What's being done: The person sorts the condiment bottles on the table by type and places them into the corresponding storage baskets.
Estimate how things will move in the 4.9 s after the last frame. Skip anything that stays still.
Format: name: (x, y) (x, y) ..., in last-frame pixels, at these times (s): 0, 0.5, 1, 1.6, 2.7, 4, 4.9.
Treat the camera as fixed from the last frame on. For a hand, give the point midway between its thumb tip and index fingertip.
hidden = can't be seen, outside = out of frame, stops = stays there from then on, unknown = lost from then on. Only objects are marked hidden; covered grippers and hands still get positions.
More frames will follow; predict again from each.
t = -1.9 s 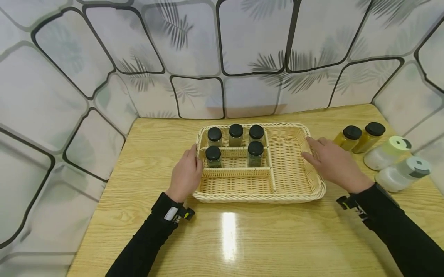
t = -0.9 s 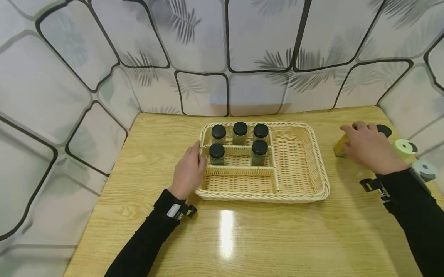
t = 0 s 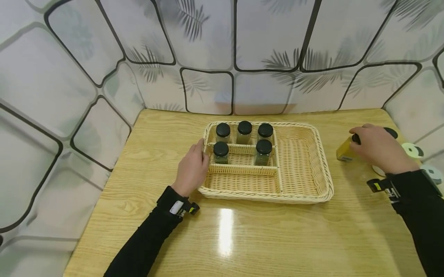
yellow spice jar with black lid: (348, 148) (349, 146) (345, 141) (318, 150) (252, 171) (218, 174) (217, 175)
right hand: (350, 138) (350, 135) (346, 131) (316, 139) (248, 165) (215, 172) (213, 169)

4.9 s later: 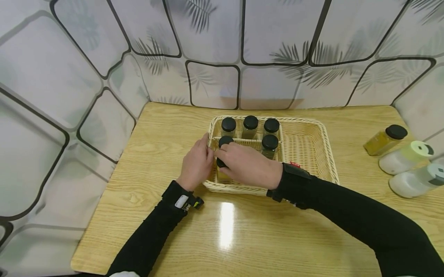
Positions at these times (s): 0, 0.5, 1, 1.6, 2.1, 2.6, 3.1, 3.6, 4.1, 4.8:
right hand: (219, 164) (219, 165) (219, 165) (219, 164) (222, 162) (239, 155) (268, 145) (302, 134) (334, 125) (355, 124)

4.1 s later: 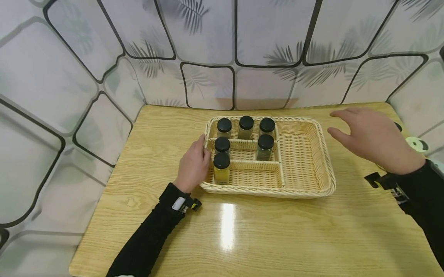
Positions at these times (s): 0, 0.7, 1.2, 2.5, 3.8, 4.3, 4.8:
yellow spice jar with black lid: (375, 139) (375, 139) (375, 139) (377, 138) (374, 130) (377, 125) (388, 128)
right hand: (329, 124) (350, 122) (362, 122) (380, 128) (378, 121) (372, 114) (355, 118)

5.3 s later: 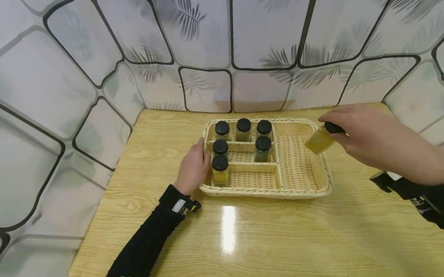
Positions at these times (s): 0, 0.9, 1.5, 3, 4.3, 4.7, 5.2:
yellow spice jar with black lid: (323, 138) (286, 155) (272, 165) (263, 177) stops
right hand: (323, 129) (283, 149) (271, 160) (262, 171) (259, 171) (264, 170) (278, 161)

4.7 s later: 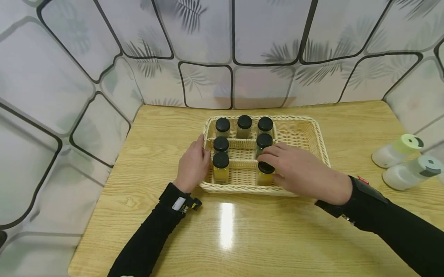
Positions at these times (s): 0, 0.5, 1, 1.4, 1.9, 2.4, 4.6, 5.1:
right hand: (266, 168) (280, 159) (301, 152) (323, 142) (350, 131) (374, 124) unknown

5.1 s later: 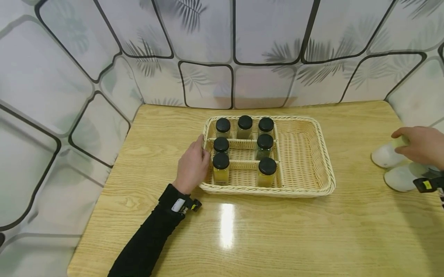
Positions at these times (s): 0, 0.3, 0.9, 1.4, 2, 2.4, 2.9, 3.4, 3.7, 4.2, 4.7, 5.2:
white bottle with light green cap: hidden hidden (371, 136) (357, 130) (345, 122) (326, 125) (308, 130) (301, 136) stops

